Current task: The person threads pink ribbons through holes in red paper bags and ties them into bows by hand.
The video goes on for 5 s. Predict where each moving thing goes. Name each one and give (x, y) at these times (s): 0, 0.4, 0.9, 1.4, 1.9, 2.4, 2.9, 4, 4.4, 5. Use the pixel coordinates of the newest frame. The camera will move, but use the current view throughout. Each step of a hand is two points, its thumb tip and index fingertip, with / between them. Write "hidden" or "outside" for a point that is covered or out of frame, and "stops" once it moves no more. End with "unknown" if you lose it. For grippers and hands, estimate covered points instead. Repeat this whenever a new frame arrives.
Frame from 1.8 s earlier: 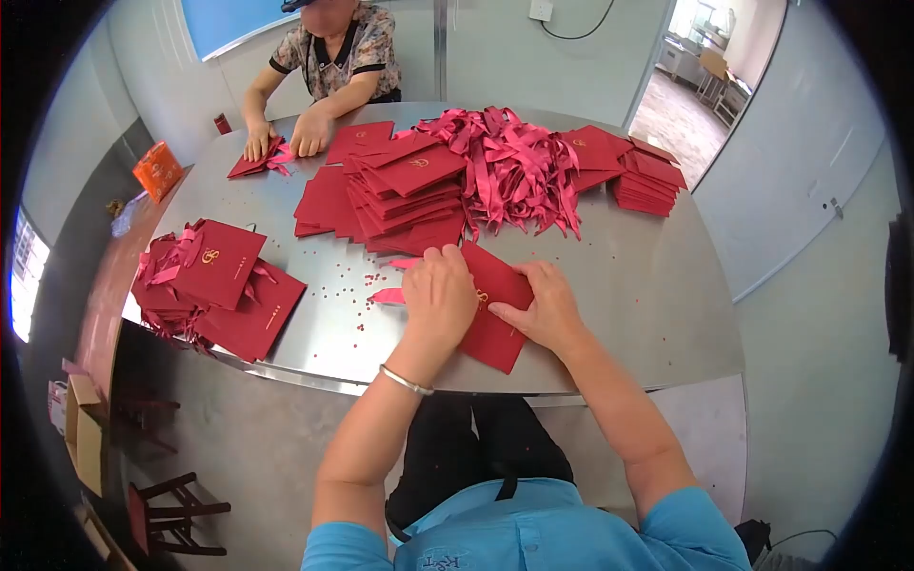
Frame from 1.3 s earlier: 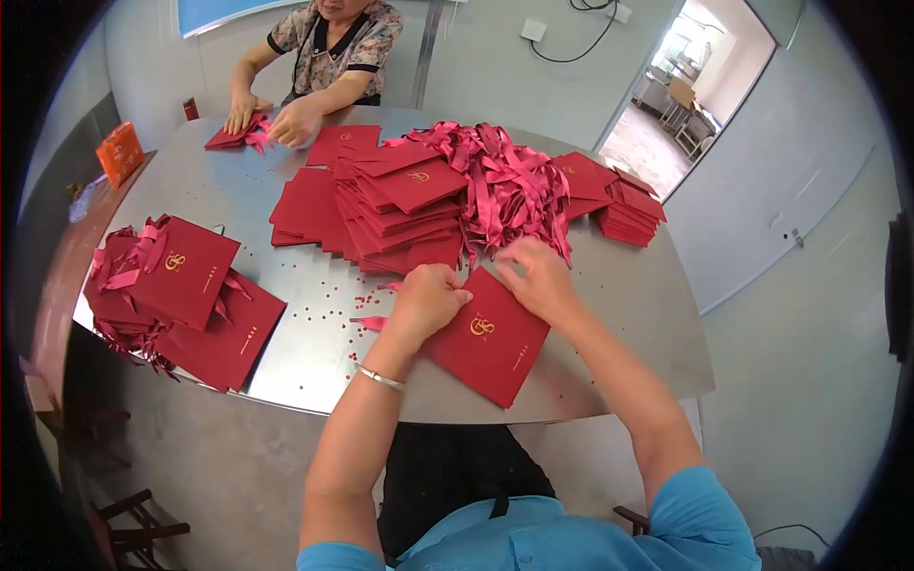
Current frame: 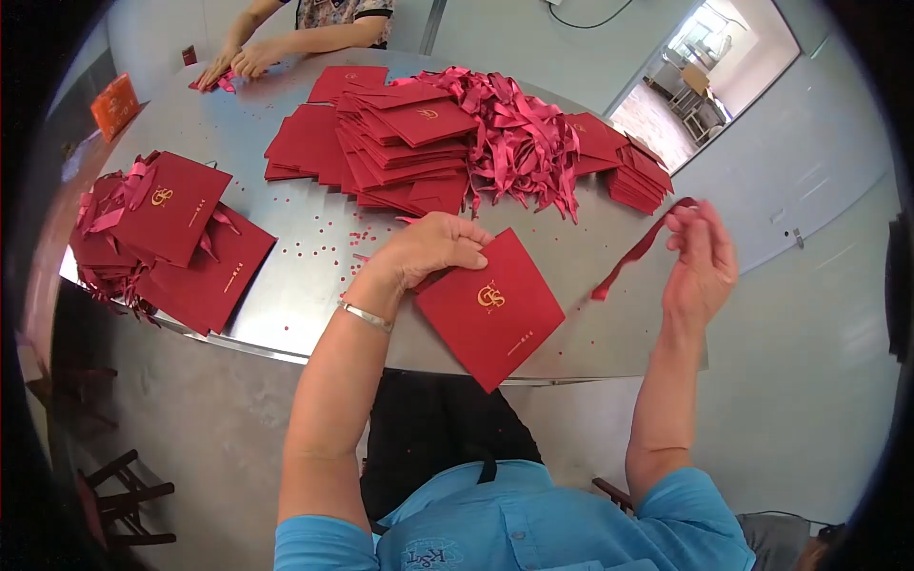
pink satin ribbon: (646, 243) (518, 242) (594, 279) (577, 253) (585, 261) (585, 261) (579, 253) (578, 248) (583, 253) (585, 254)
right hand: (692, 223)/(696, 198) (514, 220)/(505, 216) (515, 234)/(505, 232) (501, 242)/(500, 236) (514, 237)/(508, 236) (511, 238)/(505, 237) (506, 244)/(500, 242) (505, 246)/(504, 242) (508, 242)/(507, 238) (512, 239)/(510, 236)

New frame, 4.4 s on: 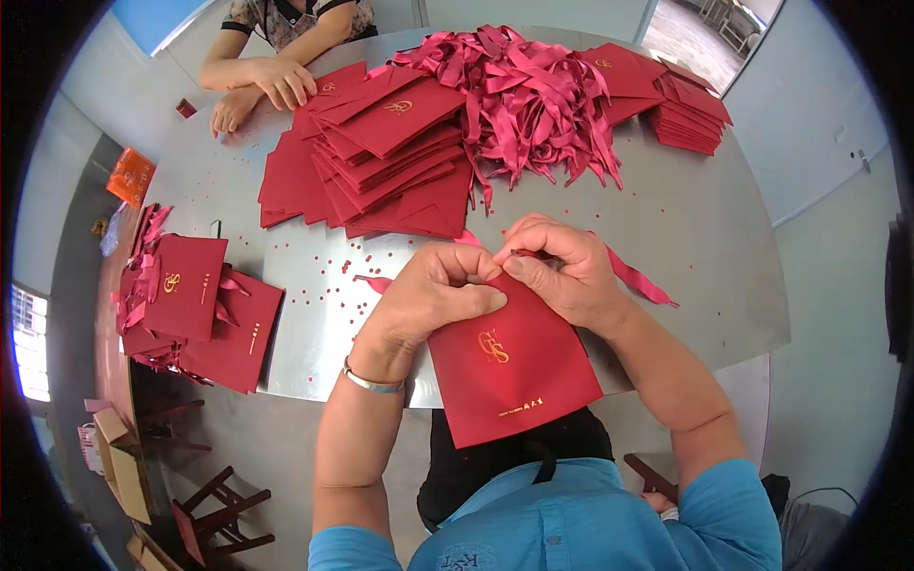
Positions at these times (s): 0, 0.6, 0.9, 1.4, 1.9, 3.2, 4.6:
red paper bag with gold logo: (511, 361) (509, 357) (514, 355) (514, 354) (520, 357) (512, 349) (504, 341)
pink satin ribbon: (614, 261) (617, 262) (621, 265) (621, 268) (619, 263) (617, 250) (604, 243)
left hand: (495, 302)/(499, 288) (494, 302)/(494, 285) (498, 291)/(500, 285) (497, 294)/(502, 284) (499, 295)/(507, 282) (501, 278)/(495, 275) (491, 273)/(501, 268)
right hand: (507, 265)/(507, 258) (512, 259)/(511, 254) (512, 255)/(509, 252) (517, 252)/(512, 249) (514, 251)/(510, 250) (513, 251)/(508, 241) (532, 278)/(529, 276)

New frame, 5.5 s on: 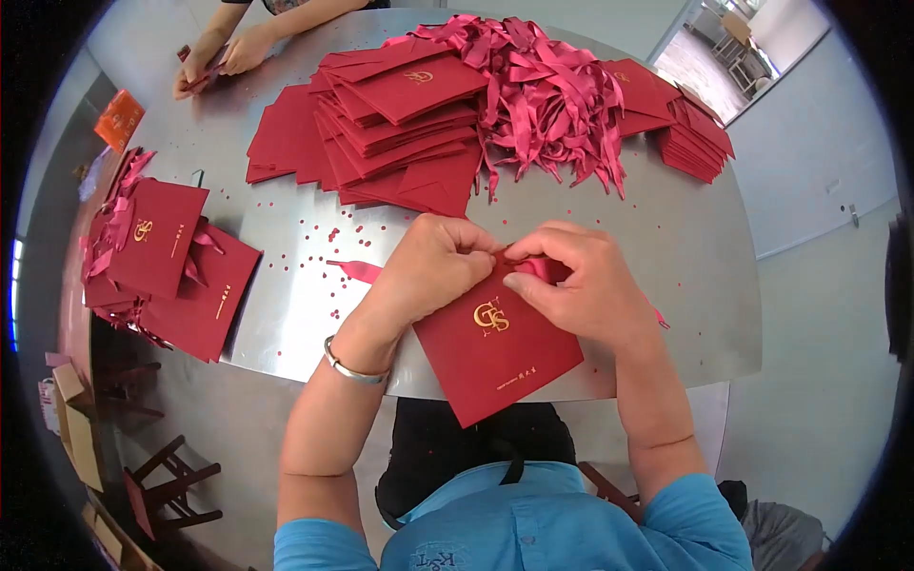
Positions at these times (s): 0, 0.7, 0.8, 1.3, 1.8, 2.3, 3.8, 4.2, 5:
red paper bag with gold logo: (496, 337) (493, 366) (498, 373) (515, 437) (510, 454) (518, 448) stops
pink satin ribbon: (537, 270) (559, 330) (564, 342) (561, 438) (571, 443) (578, 404) (585, 404) (605, 444) (606, 486)
left hand: (485, 262)/(502, 256) (511, 306)/(530, 300) (516, 318)/(534, 310) (528, 400)/(535, 393) (521, 410)/(528, 404) (529, 407)/(534, 402) (528, 402)/(539, 390) (526, 400)/(535, 383) (536, 395)/(531, 379)
right hand: (519, 276)/(525, 264) (544, 285)/(522, 265) (548, 296)/(522, 273) (557, 390)/(517, 374) (550, 398)/(532, 383) (561, 333)/(555, 310) (590, 408)/(601, 395) (602, 454)/(593, 445) (628, 493)/(634, 484)

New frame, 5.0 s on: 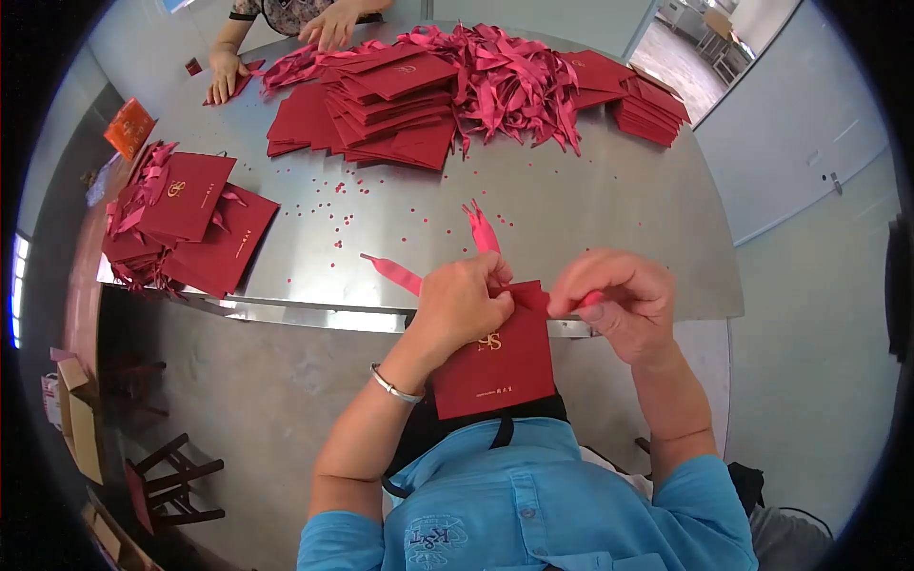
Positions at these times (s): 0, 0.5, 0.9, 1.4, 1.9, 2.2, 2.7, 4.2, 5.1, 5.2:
red paper bag with gold logo: (493, 351) (489, 347) (492, 345) (499, 349) (484, 341) (482, 332) (486, 346) (491, 356) (487, 364) (486, 364)
pink satin ribbon: (550, 303) (515, 303) (521, 304) (522, 310) (528, 303) (524, 296) (517, 301) (518, 303) (521, 315) (519, 321)
left hand: (504, 296)/(499, 283) (492, 296)/(498, 284) (483, 297)/(489, 274) (457, 311)/(466, 292) (457, 303)/(457, 288) (420, 281)/(415, 264) (422, 276)/(419, 275) (435, 326)/(448, 310) (444, 350)/(453, 315) (445, 351)/(451, 312)
right hand: (573, 312)/(576, 300) (517, 290)/(514, 284) (519, 273)/(518, 271) (520, 277)/(519, 275) (505, 306)/(503, 299) (504, 301)/(501, 295) (497, 305)/(497, 299) (498, 314)/(498, 309) (501, 322)/(500, 317) (499, 327)/(499, 321)

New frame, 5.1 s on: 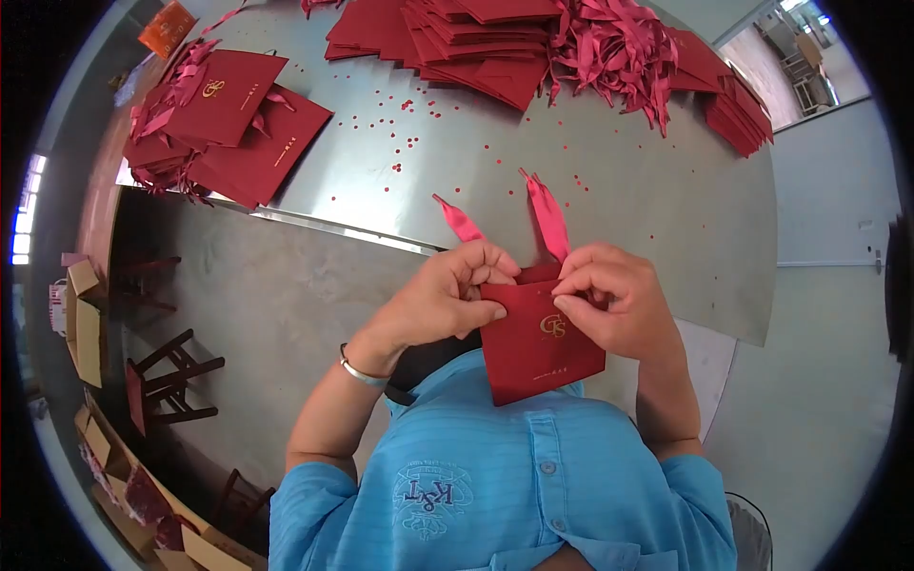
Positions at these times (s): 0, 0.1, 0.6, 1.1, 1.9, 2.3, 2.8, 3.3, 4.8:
pink satin ribbon: (588, 298) (586, 305) (570, 288) (574, 286) (569, 284) (576, 278) (575, 279) (573, 279) (534, 302)
right hand: (566, 299)/(567, 295) (564, 305)/(567, 300) (551, 295)/(555, 292) (550, 295)/(555, 294) (543, 288)/(550, 288) (548, 283)/(555, 283) (548, 283)/(556, 284) (547, 284)/(553, 281) (538, 291)/(538, 296)

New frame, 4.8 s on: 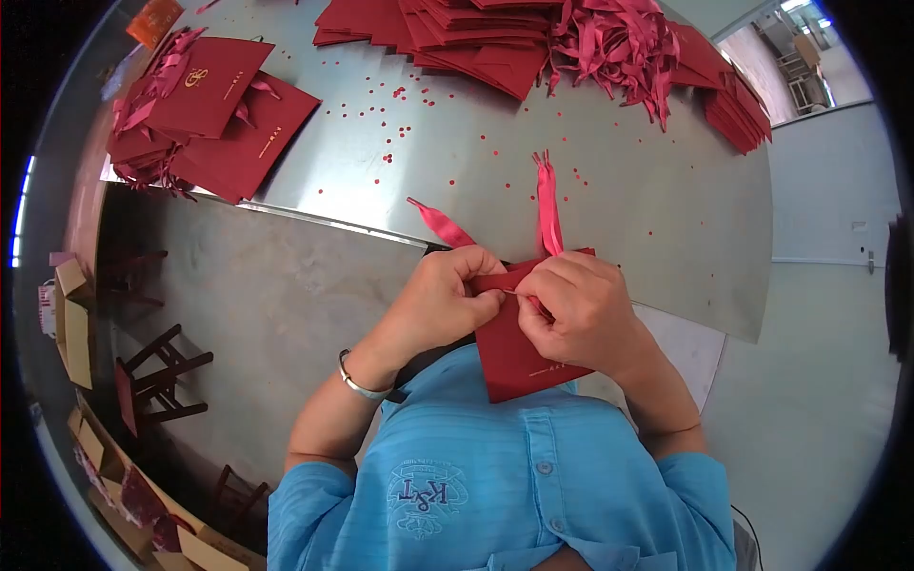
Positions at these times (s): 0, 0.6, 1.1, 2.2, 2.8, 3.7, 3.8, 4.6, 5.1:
red paper bag with gold logo: (534, 328) (534, 326) (539, 325) (554, 338) (568, 336) (564, 340) (568, 344) (555, 333) (552, 322)
pink satin ribbon: (534, 303) (514, 301) hidden (561, 349) (556, 359) (546, 350) (548, 344) (548, 286) (549, 275)
left hand: (497, 297)/(503, 283) (500, 293)/(504, 283) (500, 284)/(500, 278) (514, 285)/(525, 267) (531, 313)/(543, 307) (511, 303)/(523, 296) (516, 319)/(527, 314) (505, 298)/(506, 281) (502, 291)/(502, 280)
right hand: (537, 291)/(538, 297) (532, 298)/(536, 302) (518, 303)/(519, 295) (539, 260)/(518, 253) (543, 290)/(506, 277) (528, 270)/(520, 255) (531, 253)/(519, 240) (590, 246)/(597, 228) (578, 272)/(591, 253)

